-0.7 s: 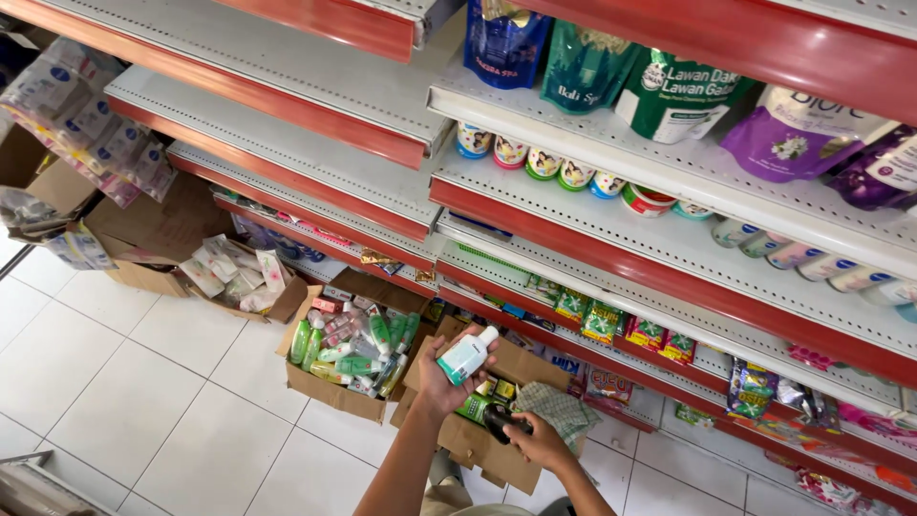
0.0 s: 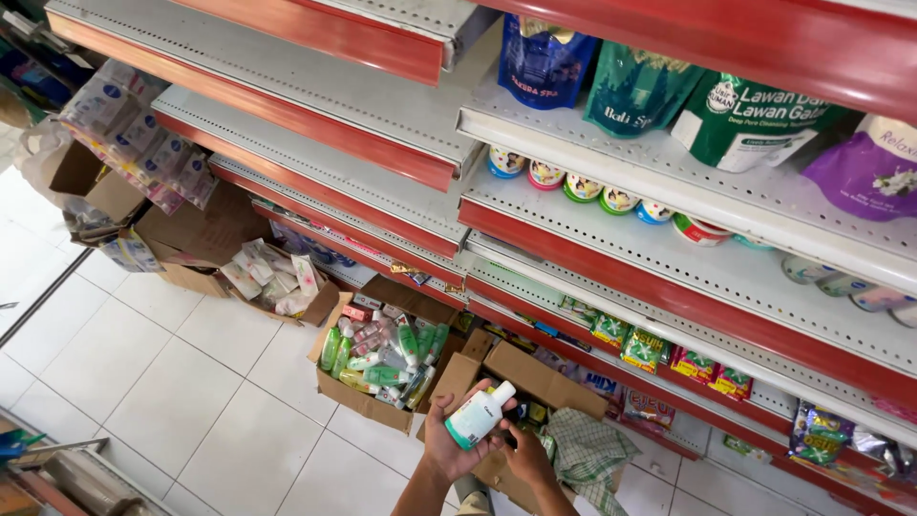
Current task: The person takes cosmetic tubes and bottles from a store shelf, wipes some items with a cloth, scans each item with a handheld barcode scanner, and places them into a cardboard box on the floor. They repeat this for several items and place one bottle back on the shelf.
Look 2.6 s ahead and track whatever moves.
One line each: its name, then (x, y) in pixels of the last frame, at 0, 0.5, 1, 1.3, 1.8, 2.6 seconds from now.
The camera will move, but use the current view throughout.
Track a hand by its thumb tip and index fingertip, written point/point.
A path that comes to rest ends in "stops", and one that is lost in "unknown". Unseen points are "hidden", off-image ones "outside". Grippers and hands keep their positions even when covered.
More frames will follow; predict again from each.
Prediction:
small white bottle with teal label: (479, 416) (501, 419) (535, 407) (621, 380) (733, 331) (745, 286)
black handheld barcode scanner: (512, 427) (504, 447) hidden hidden hidden hidden
left hand: (454, 393)/(490, 379) (500, 434)/(493, 384) (537, 426)/(541, 387) (619, 400)/(615, 366) (718, 351)/(714, 322) (713, 328)/(713, 303)
right hand: (495, 439)/(505, 415) (493, 467)/(501, 453) (553, 437)/(547, 427) (647, 415)/(640, 396) (732, 356)/(747, 347) (741, 326)/(758, 317)

